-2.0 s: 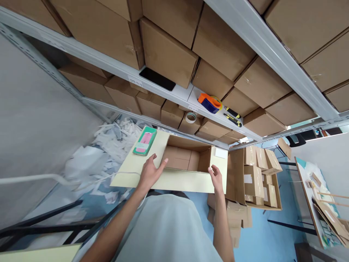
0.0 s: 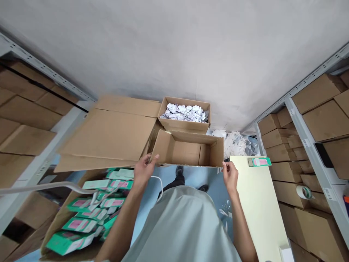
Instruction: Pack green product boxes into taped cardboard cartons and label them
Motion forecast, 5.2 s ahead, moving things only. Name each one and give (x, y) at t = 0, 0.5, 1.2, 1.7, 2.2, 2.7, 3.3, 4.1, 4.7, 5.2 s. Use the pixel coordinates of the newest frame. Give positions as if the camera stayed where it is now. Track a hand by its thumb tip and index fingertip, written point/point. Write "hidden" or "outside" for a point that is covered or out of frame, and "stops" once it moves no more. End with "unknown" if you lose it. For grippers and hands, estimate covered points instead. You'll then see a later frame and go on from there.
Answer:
small brown cardboard carton: (188, 150) (174, 135) (173, 133) (173, 136) (172, 136) (174, 135) (176, 134) (173, 136) stops
small crumpled paper wad: hidden hidden hidden hidden hidden (203, 124) (187, 136) stops
twisted crumpled paper piece: hidden hidden hidden hidden hidden hidden hidden hidden (194, 117) (189, 135)
left hand: (158, 153)/(155, 156) (149, 143)/(148, 145) (163, 119)/(165, 118) stops
right hand: (224, 162)/(222, 167) (200, 141)/(203, 147) (203, 120)/(203, 122) (197, 124)/(201, 120) (198, 121)/(199, 119) (197, 121)/(200, 120) (193, 125)/(196, 123) (189, 121)/(194, 119) (194, 110)/(197, 106) (182, 130)/(186, 125)

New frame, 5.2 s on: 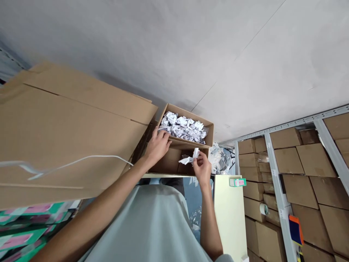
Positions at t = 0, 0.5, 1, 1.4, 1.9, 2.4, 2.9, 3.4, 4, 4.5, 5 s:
small brown cardboard carton: (177, 160) (178, 160) (178, 159) (177, 159) (177, 160) (179, 160) (193, 168) (239, 223) (262, 248) (262, 239) (260, 233)
twisted crumpled paper piece: (190, 157) (232, 223) stops
crumpled white paper wad: hidden hidden hidden (189, 135) (175, 161) (232, 204) stops
left hand: (170, 141)/(172, 137) (170, 140)/(172, 136) (169, 139)/(172, 136) (168, 140)/(171, 136) (163, 139)/(160, 130) (151, 165)/(146, 158) (162, 165)/(158, 165) (224, 195)/(221, 194) (254, 221)/(250, 218) (255, 215)/(252, 213) (252, 209)/(250, 207)
right hand: (195, 158)/(197, 152) (190, 153)/(190, 149) (170, 129)/(174, 128) (186, 129)/(187, 130) (175, 160)/(177, 159) (206, 168)/(208, 169) (218, 181)/(215, 187) outside outside outside outside

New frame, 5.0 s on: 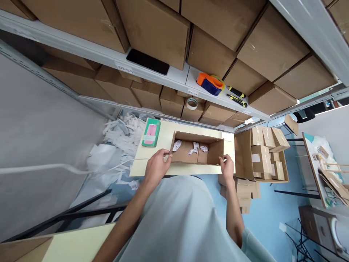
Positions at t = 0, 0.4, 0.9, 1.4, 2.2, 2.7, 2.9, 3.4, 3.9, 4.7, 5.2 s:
small brown cardboard carton: (197, 150) (197, 149) (196, 149) (183, 151) (187, 148) (206, 147) stops
green and pink product box: (151, 132) (151, 132) (151, 132) (151, 132) (152, 117) (203, 142) (202, 152) (194, 147) (193, 146) outside outside
left hand: (170, 155)/(169, 154) (174, 148)/(171, 138) (172, 143)/(170, 136) (156, 138)/(138, 135) (155, 129)/(144, 125) (188, 146)/(195, 135) (187, 152)/(196, 144) (187, 149)/(189, 142) (188, 146)/(188, 142) (177, 155)/(174, 149) (169, 160)/(168, 160)
right hand: (220, 155)/(221, 159) (225, 157)/(225, 156) (226, 151)/(224, 150) (194, 135)/(194, 136) (201, 140)/(200, 140) (223, 149)/(222, 129) (215, 159)/(216, 147) (203, 150)/(203, 145) (202, 150)/(204, 145) (221, 154)/(221, 152) (222, 155)/(220, 157)

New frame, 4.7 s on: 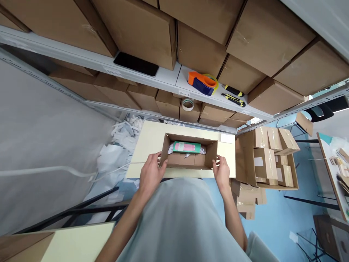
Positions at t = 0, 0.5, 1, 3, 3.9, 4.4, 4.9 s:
small brown cardboard carton: (189, 154) (190, 156) (137, 217) hidden hidden hidden hidden
left hand: (166, 160)/(164, 154) (155, 166)/(156, 166) (99, 243)/(102, 238) unknown
right hand: (215, 160)/(215, 156) (216, 161)/(215, 162) (189, 178)/(191, 179) outside outside outside outside

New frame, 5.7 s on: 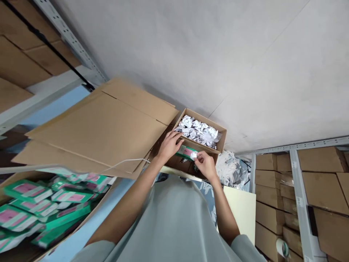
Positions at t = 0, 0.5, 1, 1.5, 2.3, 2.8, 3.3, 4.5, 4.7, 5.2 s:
small brown cardboard carton: (188, 159) (191, 158) (197, 165) (254, 233) outside outside outside outside stops
crumpled white paper wad: (194, 155) (199, 176) (199, 176) (199, 176) (199, 176) (199, 176) hidden hidden hidden hidden
left hand: (183, 139)/(185, 133) (168, 153)/(165, 147) (170, 157)/(167, 160) (225, 195)/(221, 194) (268, 248)/(263, 243) (268, 241)/(267, 235) (264, 261)/(261, 257) (258, 241)/(258, 237) stops
right hand: (195, 157)/(195, 156) (214, 169)/(216, 171) (218, 186)/(216, 190) outside outside outside outside outside stops

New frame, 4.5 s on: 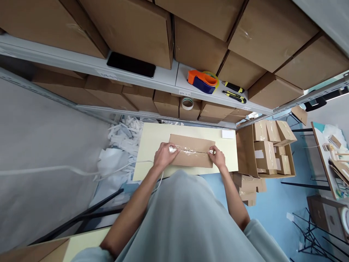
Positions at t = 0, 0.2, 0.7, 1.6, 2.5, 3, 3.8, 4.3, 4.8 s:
small brown cardboard carton: (191, 151) (191, 152) (190, 152) (185, 158) (163, 159) stops
orange and blue tape dispenser: (202, 82) (202, 82) (202, 82) (202, 82) (199, 79) (200, 96) (194, 154) (193, 161) (185, 168)
left hand: (177, 150)/(175, 147) (176, 151)/(175, 149) (176, 151)/(174, 149) (174, 146)/(176, 142) (197, 110)/(196, 114) (189, 130)/(190, 131) (182, 173)/(184, 167) (181, 178)/(184, 168) (164, 173)/(172, 161)
right hand: (209, 152)/(209, 150) (208, 154)/(209, 151) (209, 153)/(209, 150) (212, 147)/(211, 146) (205, 89)/(204, 82) (201, 108)/(202, 103) (187, 172)/(192, 161) (183, 176)/(186, 166) (187, 178)/(189, 169)

